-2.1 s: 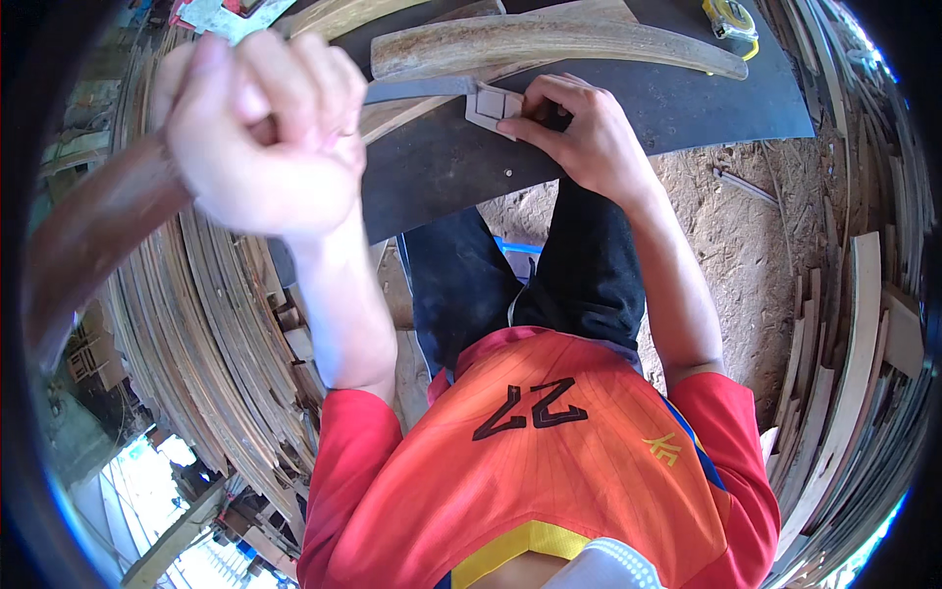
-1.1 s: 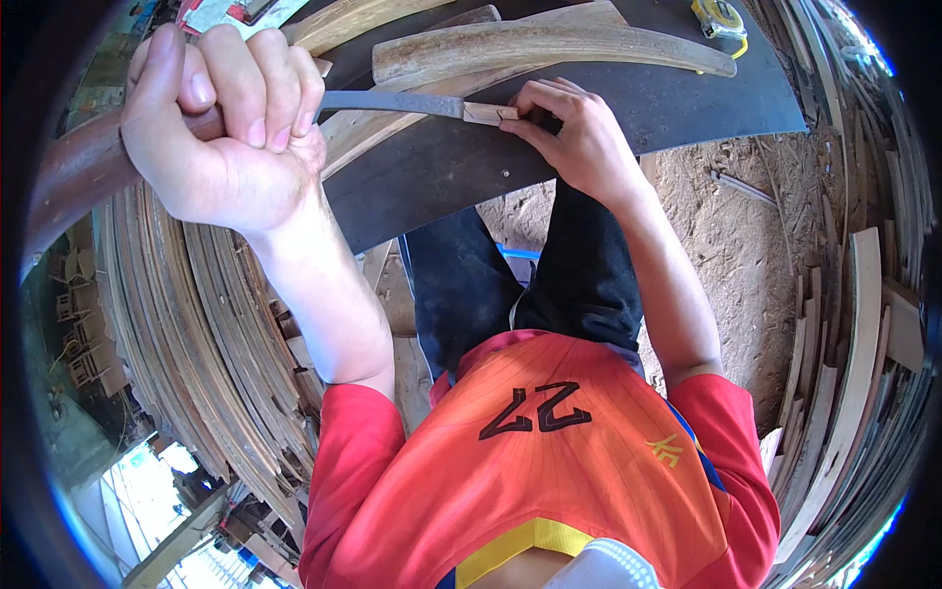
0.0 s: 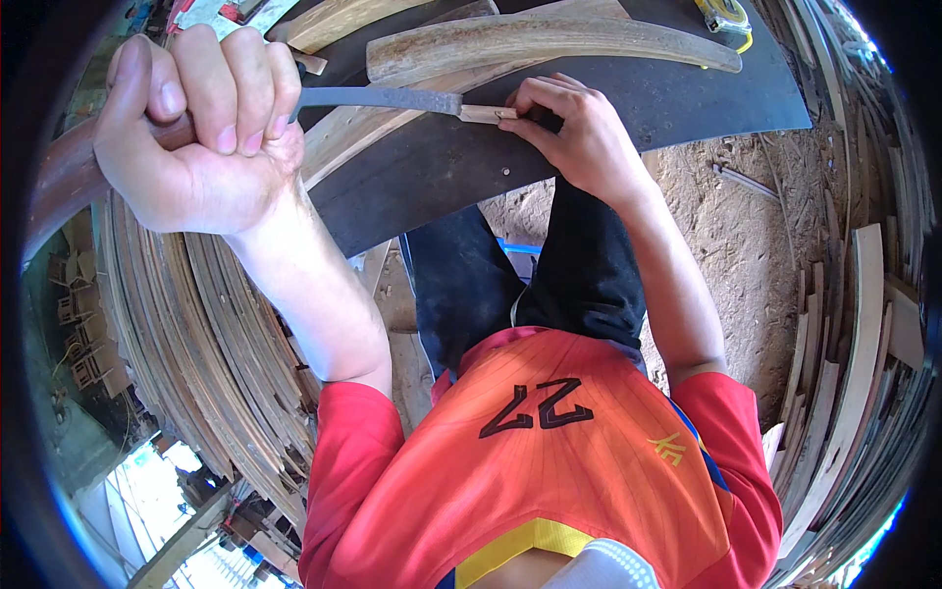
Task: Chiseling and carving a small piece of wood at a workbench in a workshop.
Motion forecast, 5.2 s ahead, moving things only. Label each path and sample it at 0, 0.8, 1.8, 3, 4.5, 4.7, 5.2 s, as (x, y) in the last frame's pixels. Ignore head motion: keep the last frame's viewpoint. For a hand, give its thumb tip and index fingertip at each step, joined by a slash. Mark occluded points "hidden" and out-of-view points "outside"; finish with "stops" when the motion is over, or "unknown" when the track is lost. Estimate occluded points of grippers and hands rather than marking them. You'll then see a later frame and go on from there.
chisel with brown wooden handle: (191, 130) (192, 111) (191, 86) (201, 77) (201, 78) (205, 75) (199, 81)
small wood block with marked lines: (489, 115) (488, 118) (479, 86) (491, 86) hidden (487, 87) (485, 86)
left hand: (127, 64)/(163, 102) (143, 34)/(172, 91) (146, 23)/(176, 73) (160, 5)/(183, 59) (159, 8)/(183, 59) (164, 5)/(187, 59) (158, 11)/(182, 64)
right hand: (509, 122)/(528, 115) (509, 125)/(526, 117) (504, 95)/(509, 78) (503, 94)/(505, 79) unknown

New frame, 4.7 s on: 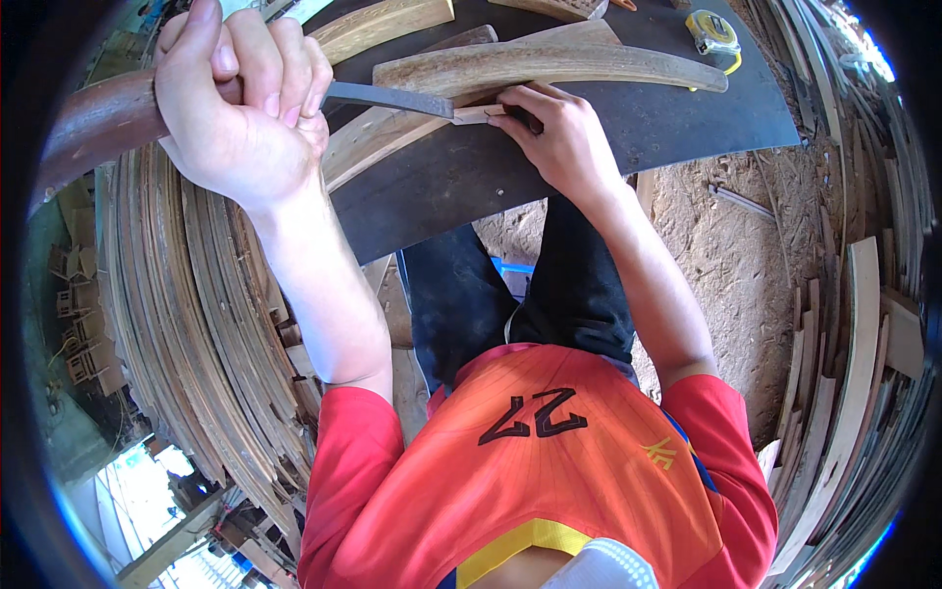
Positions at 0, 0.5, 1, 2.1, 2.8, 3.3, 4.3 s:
chisel with brown wooden handle: (231, 93) (226, 97) (227, 93) (226, 104) (230, 98) (227, 98) (199, 97)
small wood block with marked lines: (480, 115) (478, 114) (481, 102) (476, 100) (482, 100) (478, 100) (434, 113)
left hand: (195, 22)/(216, 76) (189, 27)/(211, 81) (204, 13)/(221, 72) (196, 28)/(217, 80) (202, 23)/(218, 70) (204, 19)/(216, 71) (236, 12)/(241, 66)
right hand: (500, 119)/(503, 102) (497, 118)/(504, 100) (499, 119)/(510, 103) (499, 120)/(505, 109) (499, 120)/(506, 102) (496, 118)/(504, 100) (554, 79)/(554, 19)

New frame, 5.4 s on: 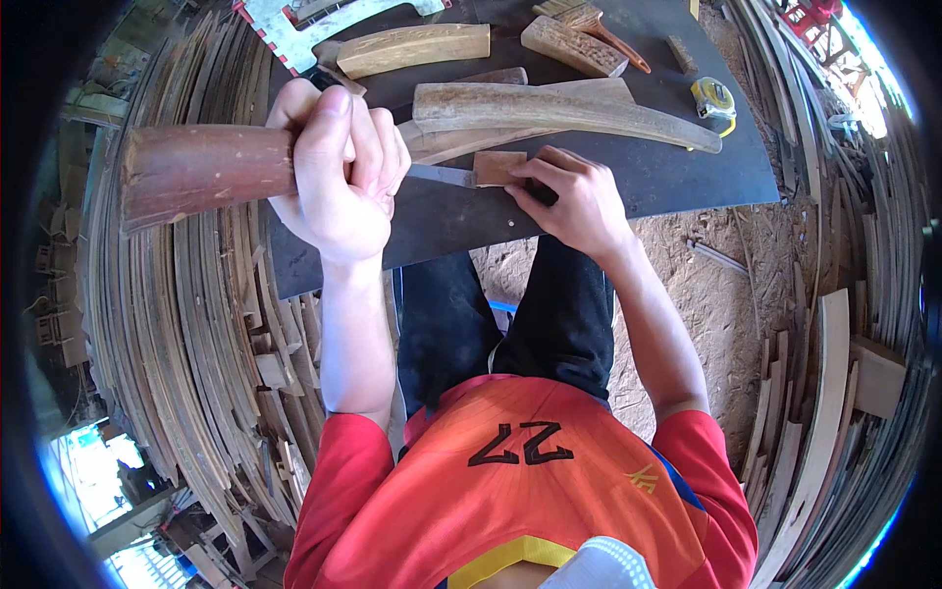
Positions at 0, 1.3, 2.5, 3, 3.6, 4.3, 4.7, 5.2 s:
chisel with brown wooden handle: (291, 162) (308, 164) (365, 107) (412, 51) (416, 49) (447, 59) (482, 49) (433, 65)
long tapered wooden club: (567, 110) (567, 110) (570, 113) (605, 68) (833, 157) hidden hidden hidden
left hand: (327, 93)/(333, 153) (341, 92)/(336, 143) (438, 62)/(407, 116) outside/(458, 44) outside/(465, 46) (507, 19)/(494, 69) (547, 22)/(534, 45) (494, 28)/(484, 71)
right hand: (520, 187)/(522, 172) (518, 189)/(526, 177) (536, 125)/(552, 78) (592, 119)/(634, 107) (849, 140)/(815, 107) unknown

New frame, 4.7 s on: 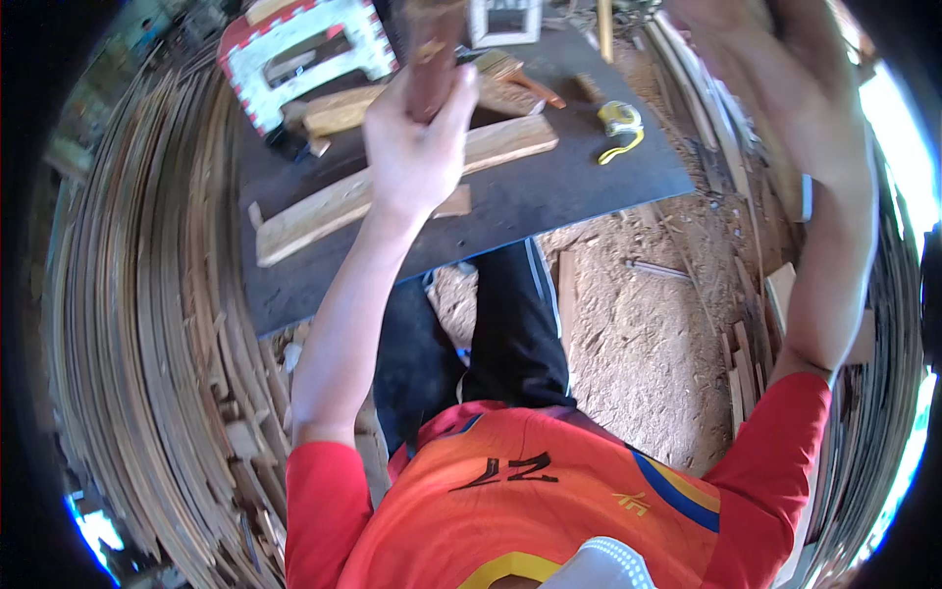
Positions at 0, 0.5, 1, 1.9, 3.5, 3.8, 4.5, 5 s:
chisel with brown wooden handle: (425, 100) (390, 115) (401, 117) (404, 124) (421, 113) (398, 114) (422, 108) (418, 112)
long tapered wooden club: (780, 66) outside (630, 21) (610, 38) (720, 72) (650, 56) (691, 35) (664, 59)
left hand: (468, 76)/(460, 94) (432, 85)/(426, 118) (440, 86)/(440, 115) (442, 92)/(437, 117) (467, 87)/(459, 112) (448, 82)/(432, 118) (459, 83)/(443, 115) (459, 92)/(440, 127)
right hand: outside (602, 34)/outside (606, 79)/(636, 25) (588, 101)/(622, 51) (728, 226)/(709, 64) (618, 97)/(633, 67) (691, 44)/(707, 16) (605, 97)/(623, 69)

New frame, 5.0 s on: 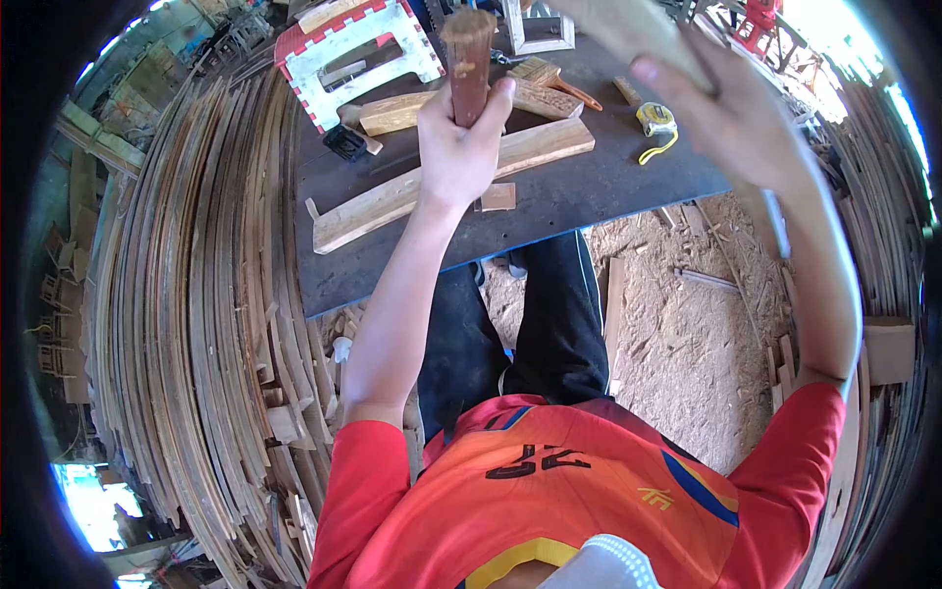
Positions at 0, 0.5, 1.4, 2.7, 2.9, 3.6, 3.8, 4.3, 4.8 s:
chisel with brown wooden handle: (468, 109) (329, 252) (328, 248) (367, 182) (378, 183) (443, 203) (437, 214) (388, 243) (421, 237)
small wood block with marked lines: (497, 196) (497, 196) (487, 198) (492, 194) (505, 192) (498, 194) (496, 208) (462, 234) (485, 212)
long tapered wooden club: (677, 52) (551, 136) stops
left hand: (504, 91)/(489, 123) (310, 220)/(330, 237) (255, 235)/(281, 258) (301, 141)/(327, 169) (299, 145)/(325, 175) (476, 206)/(462, 204) (474, 216)/(458, 220) (437, 236)/(435, 229) (460, 224)/(460, 219)
right hand: (626, 89)/(649, 66) (527, 154)/(540, 117) (509, 202)/(507, 191) (507, 202)/(505, 190) (508, 200)/(507, 189) (519, 190)/(512, 183) (515, 194)/(504, 185) (542, 188)/(529, 189) (505, 228)/(504, 209)

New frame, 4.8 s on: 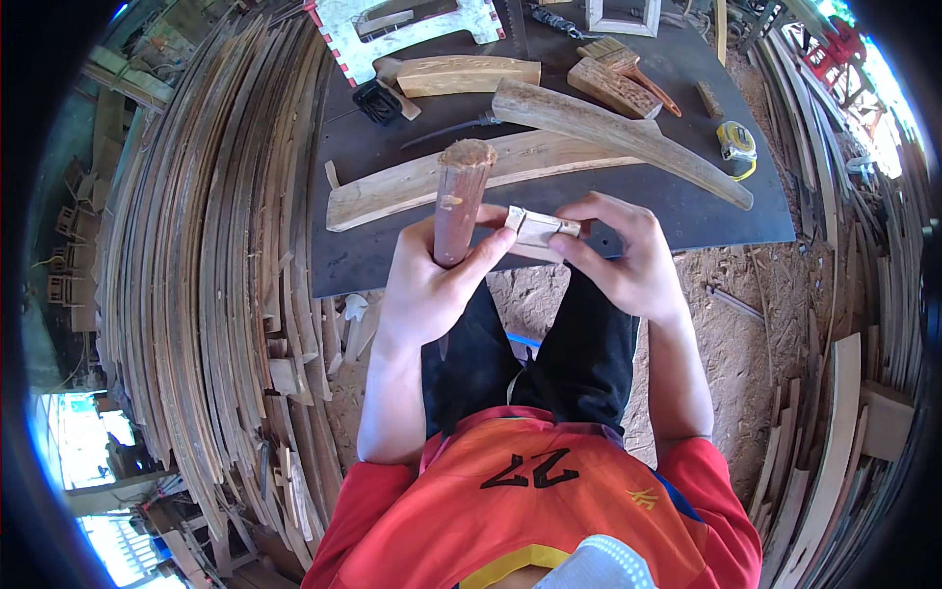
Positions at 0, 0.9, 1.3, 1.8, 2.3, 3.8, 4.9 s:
chisel with brown wooden handle: (452, 243) (422, 89) (445, 84) (447, 76) (463, 55) (578, 35) (366, 240)
small wood block with marked lines: (539, 236) (532, 221) (534, 215) (534, 218) (529, 219) (538, 222) (538, 222)
left hand: (502, 235)/(503, 226) (398, 17)/(401, 74) (413, 23)/(418, 75) (477, 11)/(461, 66) (509, 0)/(497, 47) (607, 39)/(589, 40) (321, 209)/(354, 234)
right hand: (556, 248)/(559, 221) (550, 227)/(550, 204) (548, 224)/(550, 204) (549, 227)/(550, 206) (549, 225)/(551, 205) (889, 164)/(876, 109) (604, 143)/(634, 117)

